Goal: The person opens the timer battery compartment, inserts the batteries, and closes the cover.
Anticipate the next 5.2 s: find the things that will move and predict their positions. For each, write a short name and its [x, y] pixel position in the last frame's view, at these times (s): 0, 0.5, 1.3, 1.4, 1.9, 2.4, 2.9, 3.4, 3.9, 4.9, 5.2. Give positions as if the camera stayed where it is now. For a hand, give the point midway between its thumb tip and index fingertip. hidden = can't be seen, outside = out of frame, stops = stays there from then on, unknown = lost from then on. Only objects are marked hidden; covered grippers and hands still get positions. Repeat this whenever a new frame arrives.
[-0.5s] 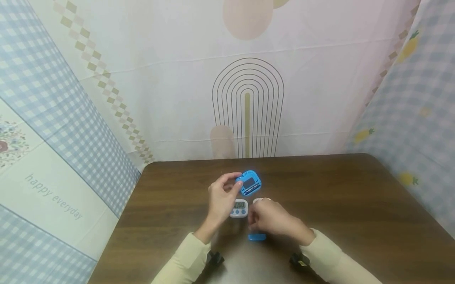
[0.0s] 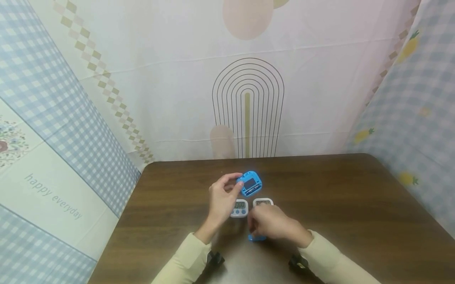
blue battery cover: [257, 238] [253, 238] [253, 237] [253, 237] [252, 238] [250, 234] [246, 225] [252, 210] [251, 198] [252, 190] [252, 190]
right hand: [252, 233] [255, 236] [255, 236] [255, 236] [256, 238] [254, 232] [248, 224] [249, 214] [249, 202] [258, 188] [258, 188]

